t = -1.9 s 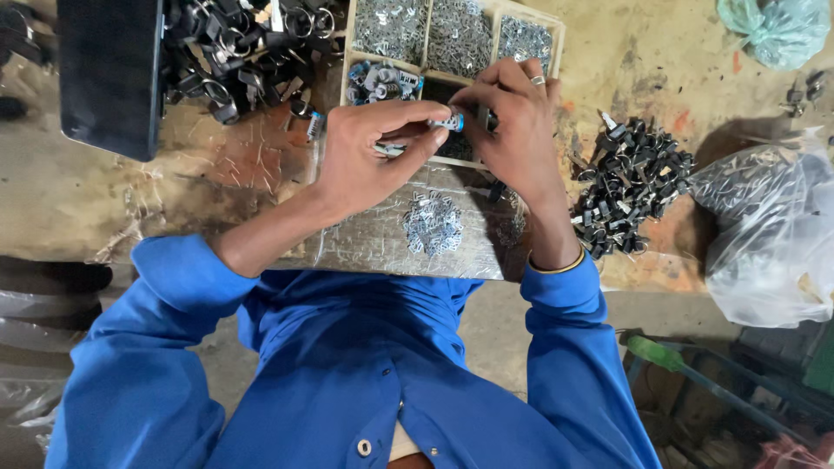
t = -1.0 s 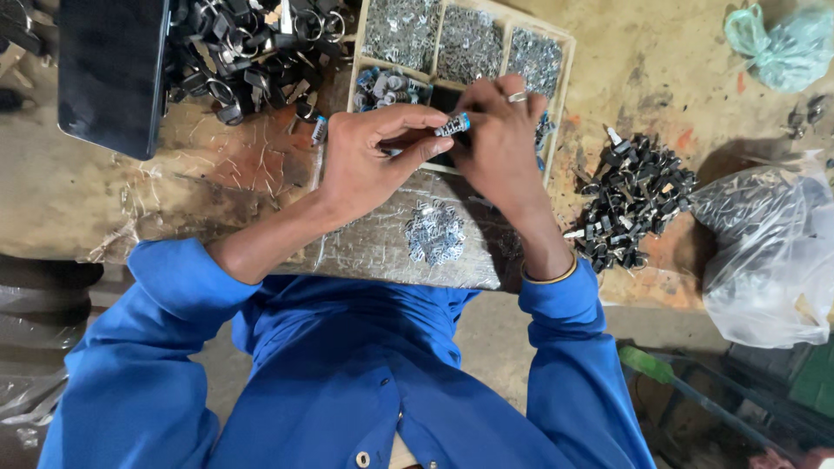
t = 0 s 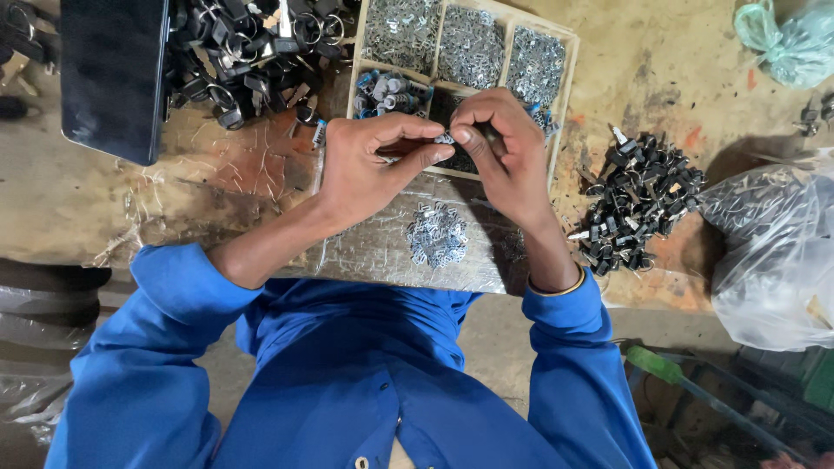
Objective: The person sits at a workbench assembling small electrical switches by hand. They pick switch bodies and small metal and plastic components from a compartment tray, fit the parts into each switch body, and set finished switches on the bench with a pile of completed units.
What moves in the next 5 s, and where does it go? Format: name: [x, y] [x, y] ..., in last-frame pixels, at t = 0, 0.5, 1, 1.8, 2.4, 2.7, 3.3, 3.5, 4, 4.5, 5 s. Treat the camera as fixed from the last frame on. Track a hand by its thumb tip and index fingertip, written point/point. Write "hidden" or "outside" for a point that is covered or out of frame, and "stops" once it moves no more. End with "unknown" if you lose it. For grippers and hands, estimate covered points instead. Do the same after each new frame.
right hand: [455, 132]/[460, 125] [477, 132]/[479, 125] [464, 131]/[464, 123] [453, 132]/[456, 125] [477, 126]/[477, 120] [472, 120]/[476, 115] [464, 132]/[464, 120] [466, 135]/[465, 124] [487, 104]/[482, 82] [487, 109]/[491, 109] [463, 129]/[470, 121]

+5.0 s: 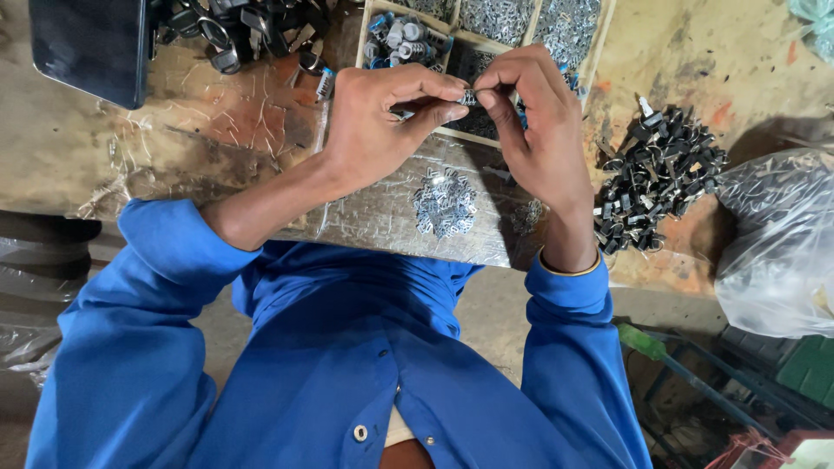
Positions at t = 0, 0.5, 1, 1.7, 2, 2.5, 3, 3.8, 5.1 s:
slotted metal cylinder with blue cap: [468, 96] [473, 95] [463, 115] [407, 255] [408, 247] stops
left hand: [458, 106]/[456, 90] [457, 103]/[452, 89] [443, 127]/[438, 110] [396, 266]/[396, 249] [400, 260]/[395, 244] [398, 261]/[395, 250] [396, 260]/[392, 244] stops
right hand: [481, 90]/[490, 81] [535, 110]/[538, 92] [484, 221]/[497, 204] [442, 271]/[449, 272] [432, 260]/[435, 253] [439, 262]/[437, 246] [470, 251]/[510, 221] [445, 254]/[448, 249] [429, 251]/[438, 243]

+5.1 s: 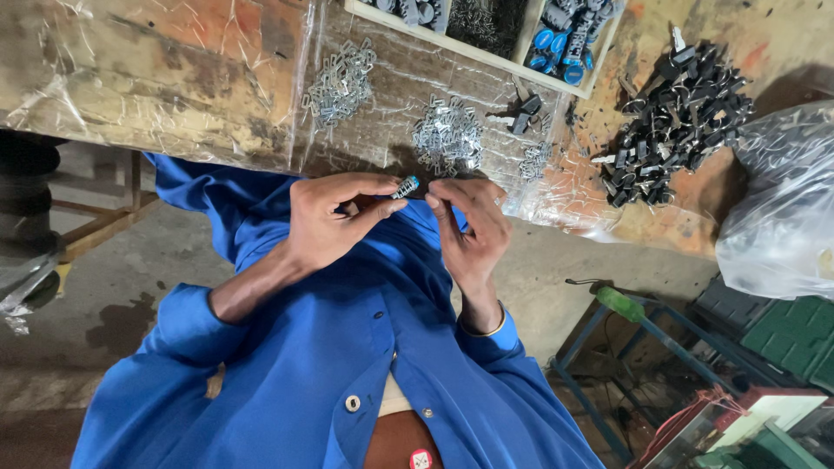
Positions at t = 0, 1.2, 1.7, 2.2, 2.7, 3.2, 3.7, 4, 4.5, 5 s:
slotted metal cylinder with blue cap: [405, 188] [400, 189] [405, 186] [399, 188] [395, 183] [396, 179] [367, 168] [379, 171] [386, 174] [324, 154]
left hand: [395, 204]/[390, 183] [390, 204]/[385, 186] [395, 203]/[390, 185] [390, 203]/[385, 188] [385, 201]/[382, 180] [385, 196]/[386, 174] [359, 187]/[353, 167] [373, 190]/[366, 171] [375, 193]/[371, 175] [317, 174]/[306, 158]
right hand: [427, 196]/[438, 186] [455, 219]/[467, 200] [420, 204]/[429, 201] [418, 197]/[428, 179] [415, 212]/[421, 206] [412, 192]/[410, 178] [383, 199]/[390, 163] [397, 201]/[402, 193] [395, 189]/[412, 168] [352, 191]/[355, 140]

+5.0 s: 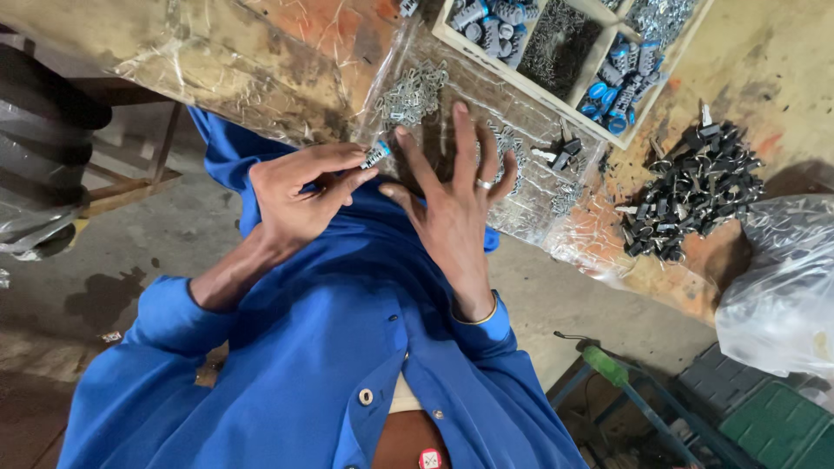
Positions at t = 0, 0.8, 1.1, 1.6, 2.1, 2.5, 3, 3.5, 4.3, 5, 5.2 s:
slotted metal cylinder with blue cap: [375, 155] [431, 183] [432, 186] [457, 220] [458, 204] [454, 198] [451, 206] hidden hidden hidden hidden
black-headed key set: [563, 154] [563, 154] [563, 154] [563, 154] [578, 192] [500, 213] [476, 221] [730, 201] hidden hidden hidden
black-headed key set: hidden hidden hidden hidden hidden hidden hidden hidden [682, 251] [574, 151] [568, 144]
left hand: [364, 172]/[359, 155] [422, 200]/[419, 181] [419, 201]/[419, 184] [432, 232]/[446, 220] [447, 211]/[459, 195] [445, 200]/[457, 185] [442, 211]/[447, 194] [445, 234]/[447, 217] [544, 137]/[548, 121] [569, 86]/[578, 84] [574, 98]/[574, 101]
right hand: [391, 194]/[407, 147] [454, 194]/[484, 171] [436, 200]/[491, 168] [438, 232]/[464, 218] [557, 199]/[578, 194] [490, 220]/[506, 205] [456, 219]/[470, 206] [710, 172]/[736, 167] [691, 223]/[694, 230] [554, 166]/[569, 154] [551, 167]/[563, 152]

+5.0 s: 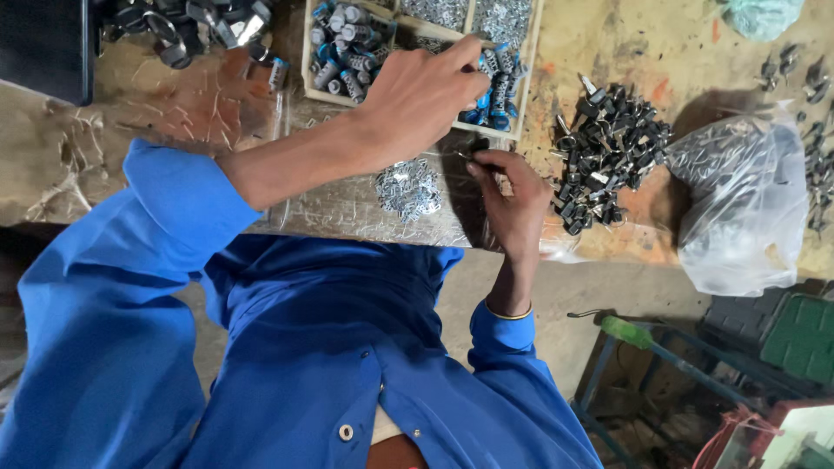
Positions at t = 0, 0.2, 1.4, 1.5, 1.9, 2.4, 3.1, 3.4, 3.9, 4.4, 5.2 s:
left hand: [457, 97]/[464, 93] [459, 108]/[460, 110] [424, 89]/[423, 63] [420, 88]/[421, 63] [418, 82]/[416, 57] [417, 86]/[412, 62] [418, 86]/[413, 63] [419, 87]/[413, 64] [418, 86]/[413, 64] [419, 84]/[414, 63] [420, 91]/[417, 68]
right hand: [475, 169]/[483, 154] [471, 170]/[475, 155] [449, 64]/[449, 55] [454, 66]/[450, 56] [457, 52]/[460, 51] [439, 68]/[445, 56] [435, 72]/[440, 59] [440, 70]/[445, 60] [432, 76]/[434, 64] [433, 79]/[434, 62] [431, 86]/[431, 68]

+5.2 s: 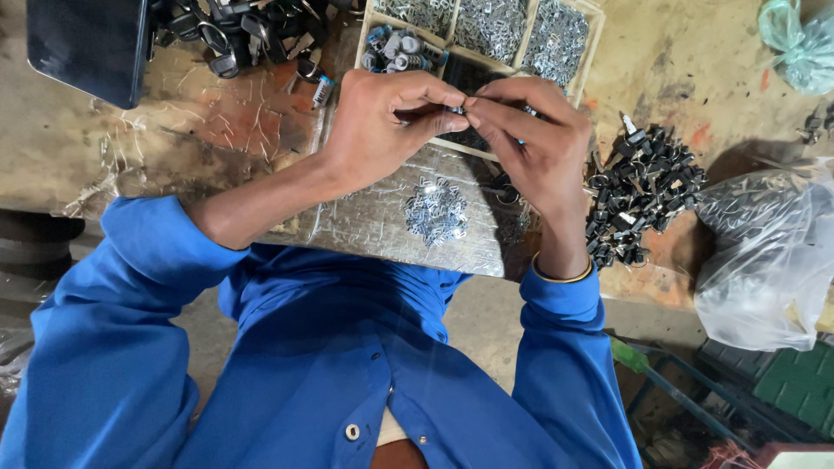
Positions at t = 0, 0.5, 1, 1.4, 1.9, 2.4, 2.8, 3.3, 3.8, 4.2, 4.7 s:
right hand: [473, 118]/[476, 102] [485, 107]/[486, 96] [475, 111]/[471, 97] [496, 95]/[492, 73] [493, 107]/[477, 92] [494, 91]/[502, 83] [482, 105]/[481, 92] [479, 104]/[479, 93] [477, 111]/[471, 97] [485, 107]/[478, 90] [481, 115]/[479, 98]

